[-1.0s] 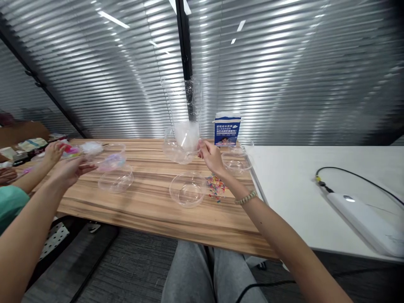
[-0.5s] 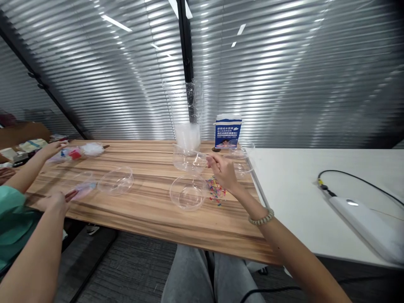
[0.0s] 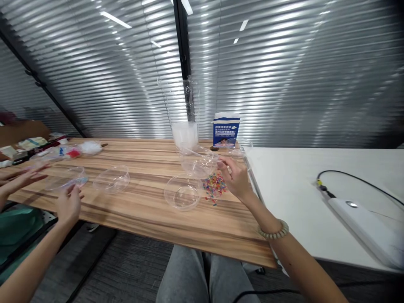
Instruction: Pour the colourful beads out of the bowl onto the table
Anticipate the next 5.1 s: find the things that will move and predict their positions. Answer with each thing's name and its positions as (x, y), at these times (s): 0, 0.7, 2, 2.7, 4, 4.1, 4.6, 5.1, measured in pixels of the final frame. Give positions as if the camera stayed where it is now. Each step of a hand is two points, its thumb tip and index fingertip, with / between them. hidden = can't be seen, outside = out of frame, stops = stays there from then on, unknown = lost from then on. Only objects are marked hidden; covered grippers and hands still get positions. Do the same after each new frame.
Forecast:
clear plastic bowl: (199, 162) (201, 162) (201, 154) stops
clear plastic bowl: (183, 193) (183, 193) (173, 160) stops
clear plastic bowl: (112, 180) (146, 174) (151, 157) stops
right hand: (220, 163)/(215, 162) (204, 159)/(205, 161) (229, 170)/(229, 169) (234, 168)/(233, 166) (242, 166)/(236, 162) (242, 165)/(237, 162) (244, 165)/(239, 162) (246, 164)/(241, 162)

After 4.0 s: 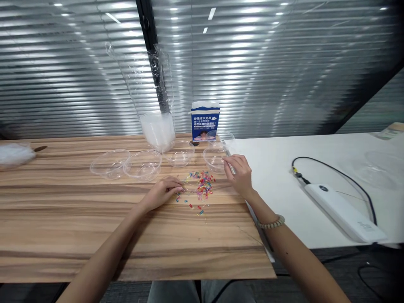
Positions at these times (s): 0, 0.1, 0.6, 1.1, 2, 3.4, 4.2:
clear plastic bowl: (217, 157) (217, 156) (217, 157) (217, 158) (218, 158) (219, 157) (195, 189)
left hand: (183, 188)/(186, 190) (182, 188)/(185, 189) (179, 186)/(183, 186) (193, 204)/(192, 207) (201, 206)/(202, 210) (193, 189)/(190, 193) (185, 188)/(191, 184)
right hand: (227, 163)/(221, 160) (227, 163)/(222, 160) (229, 162)/(223, 159) (231, 161)/(225, 159) (231, 160)/(225, 158) (235, 160)/(233, 158) (212, 177)/(206, 167)

